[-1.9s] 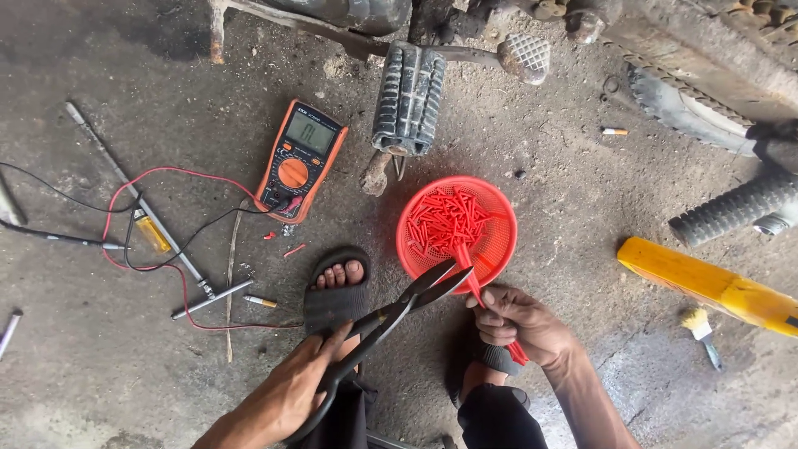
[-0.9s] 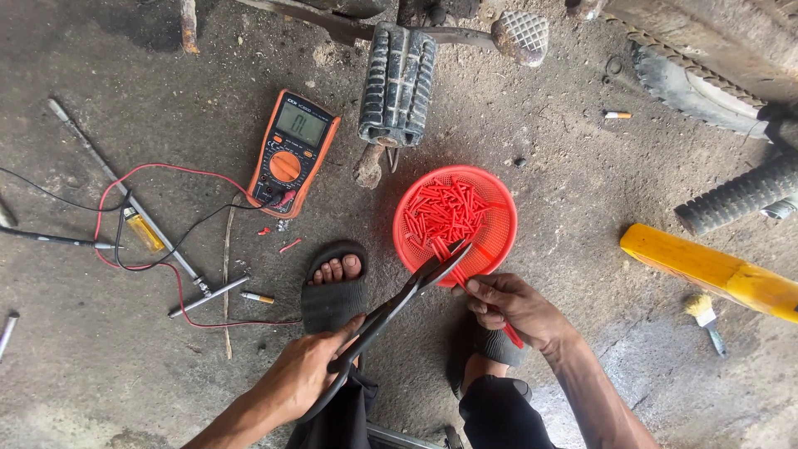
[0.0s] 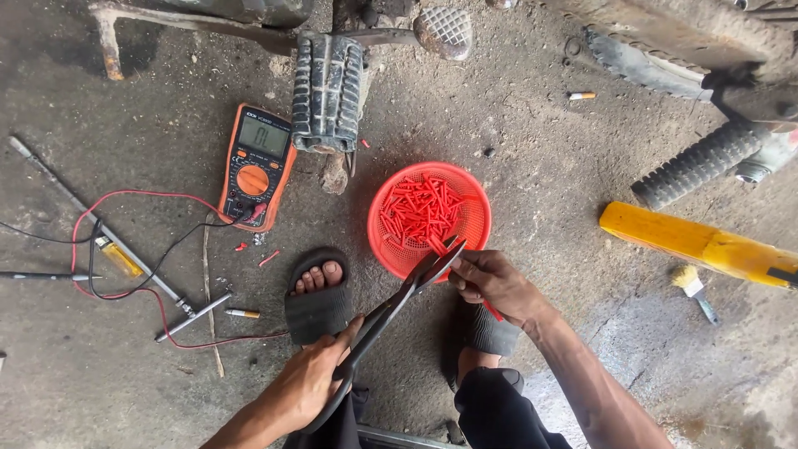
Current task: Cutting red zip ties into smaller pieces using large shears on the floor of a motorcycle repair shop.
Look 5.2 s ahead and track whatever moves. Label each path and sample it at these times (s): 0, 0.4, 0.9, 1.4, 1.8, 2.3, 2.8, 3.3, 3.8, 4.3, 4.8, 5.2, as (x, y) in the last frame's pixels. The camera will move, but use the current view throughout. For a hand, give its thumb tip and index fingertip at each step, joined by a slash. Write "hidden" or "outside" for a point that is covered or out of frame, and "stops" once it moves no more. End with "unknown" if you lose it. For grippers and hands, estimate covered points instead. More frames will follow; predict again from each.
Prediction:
large black metal shears: (391, 307) (391, 309) (385, 300) (450, 281) (465, 290) (432, 273) (372, 312) (381, 312) stops
bunch of red zip ties: (469, 281) (465, 283) (471, 282) (433, 358) (441, 360) (425, 343) (464, 254) (442, 266) (441, 272) (457, 247) (445, 264) (439, 262)
left hand: (336, 382)/(362, 314) (338, 373)/(372, 322) (347, 375)/(362, 310) (402, 346)/(412, 286) (404, 354)/(417, 288) (390, 333)/(402, 279) (304, 400)/(328, 324) (322, 394)/(348, 322) (329, 380)/(359, 323) (334, 384)/(355, 319) (333, 381)/(365, 323) (330, 385)/(355, 316)
right hand: (455, 262)/(461, 286) (449, 263)/(458, 286) (453, 260)/(445, 276) (404, 342)/(408, 359) (415, 344)/(411, 352) (422, 335)/(435, 360) (469, 263)/(476, 294) (448, 279)/(438, 294) (442, 272)/(433, 285) (461, 252)/(457, 272) (449, 272)/(439, 283) (449, 275)/(444, 287)

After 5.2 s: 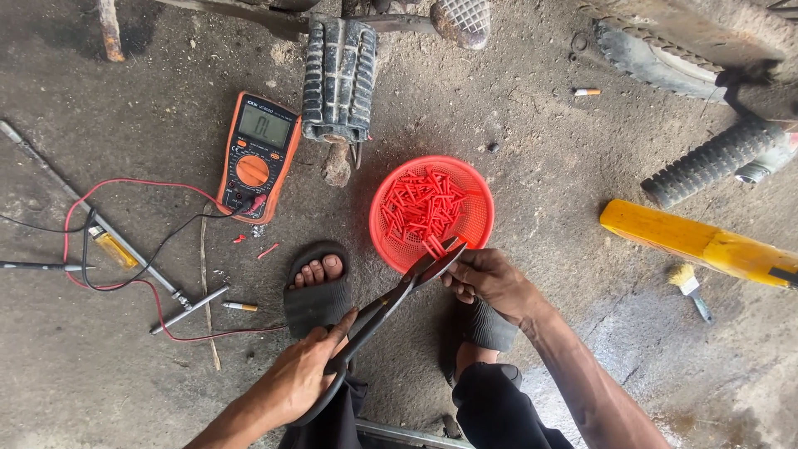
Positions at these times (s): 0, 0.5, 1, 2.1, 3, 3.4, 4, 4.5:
large black metal shears: (389, 303) (392, 299) (391, 304) (395, 303) (320, 247) stops
bunch of red zip ties: (443, 256) (444, 253) (444, 254) (438, 248) (421, 277) (420, 276) (439, 268) (437, 266)
left hand: (330, 378)/(356, 309) (330, 377)/(359, 307) (336, 376)/(362, 309) (349, 376)/(361, 312) (360, 304)/(339, 259) (407, 308)/(401, 264) (419, 292)/(418, 284) (431, 283)/(439, 280)
right hand: (453, 269)/(448, 282) (452, 267)/(449, 283) (454, 268)/(449, 280) (447, 261)/(445, 271) (440, 278)/(415, 255) (426, 285)/(410, 270) (452, 258)/(445, 255) (430, 268)/(425, 254)

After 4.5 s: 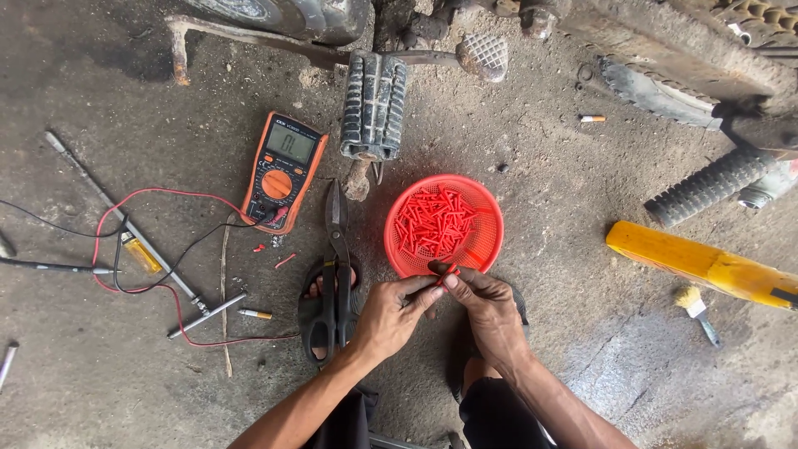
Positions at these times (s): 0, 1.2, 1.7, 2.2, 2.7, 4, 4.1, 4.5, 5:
large black metal shears: (337, 258) (337, 258) (337, 258) (337, 258) (339, 263) (380, 325) (386, 320) (402, 318) (403, 312)
bunch of red zip ties: (446, 276) (447, 281) (443, 311) (436, 313) (463, 281) (462, 294) (465, 294) (479, 297) (481, 295)
left hand: (441, 291)/(448, 289) (447, 298)/(446, 326) (420, 292)/(420, 265) (411, 288)/(419, 283) (354, 329)/(316, 289) (324, 389)/(342, 325) (331, 382)/(350, 321) (335, 378)/(366, 320) (348, 378)/(376, 322)
right hand: (440, 278)/(435, 264) (435, 273)/(430, 276) (435, 292)/(427, 307) (428, 313)/(428, 332) (460, 279)/(449, 280) (456, 293)/(453, 296) (460, 292)/(455, 294) (471, 290)/(469, 295) (469, 287)/(466, 290)

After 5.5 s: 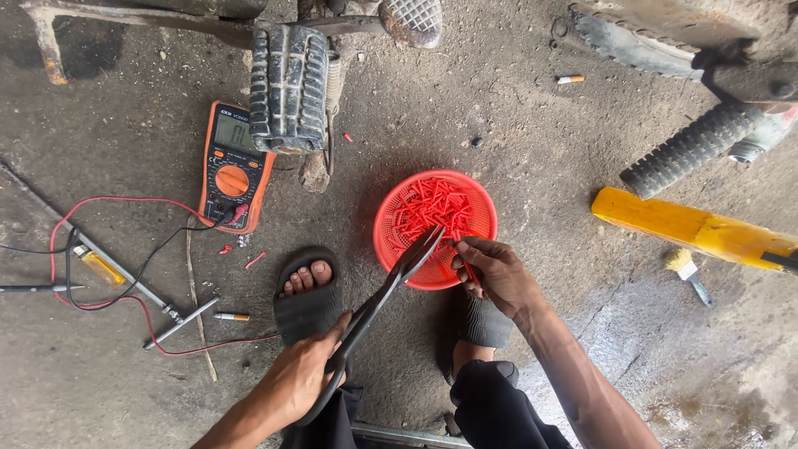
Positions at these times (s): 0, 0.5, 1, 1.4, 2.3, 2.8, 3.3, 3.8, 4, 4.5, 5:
large black metal shears: (378, 298) (387, 300) (390, 301) (393, 300) (393, 300) (373, 292) (396, 304) (395, 306) (389, 307) stops
bunch of red zip ties: (465, 262) (455, 254) (454, 260) (454, 257) (450, 252) (458, 248) (460, 244) hidden hidden hidden hidden
left hand: (338, 371)/(353, 313) (330, 377)/(351, 311) (344, 364)/(363, 311) (339, 368)/(364, 315) (348, 376)/(366, 316) (338, 367)/(349, 310) (341, 394)/(355, 322) (340, 381)/(356, 319) (338, 376)/(358, 323) (338, 373)/(358, 324) (331, 384)/(365, 331)
right hand: (461, 250)/(453, 252) (460, 256)/(456, 236) (456, 262)/(456, 242) (459, 262)/(461, 219) (455, 263)/(462, 222) (469, 261)/(466, 222) (467, 257)/(479, 221) (455, 263)/(468, 223) stops

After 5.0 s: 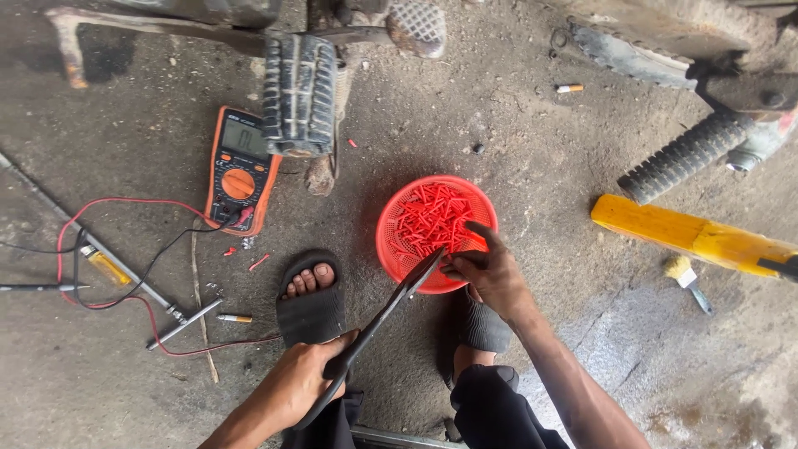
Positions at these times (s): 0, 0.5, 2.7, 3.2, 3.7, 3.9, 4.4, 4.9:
large black metal shears: (387, 309) (125, 370) hidden hidden hidden hidden hidden hidden
round red plastic basket: (436, 234) (442, 232) (493, 171) stops
left hand: (333, 385)/(366, 333) (165, 428)/(122, 407) unknown
right hand: (457, 262)/(464, 227) (471, 239)/(485, 213) (529, 256)/(546, 228) outside (477, 60)/outside outside outside (521, 198)/(516, 198)

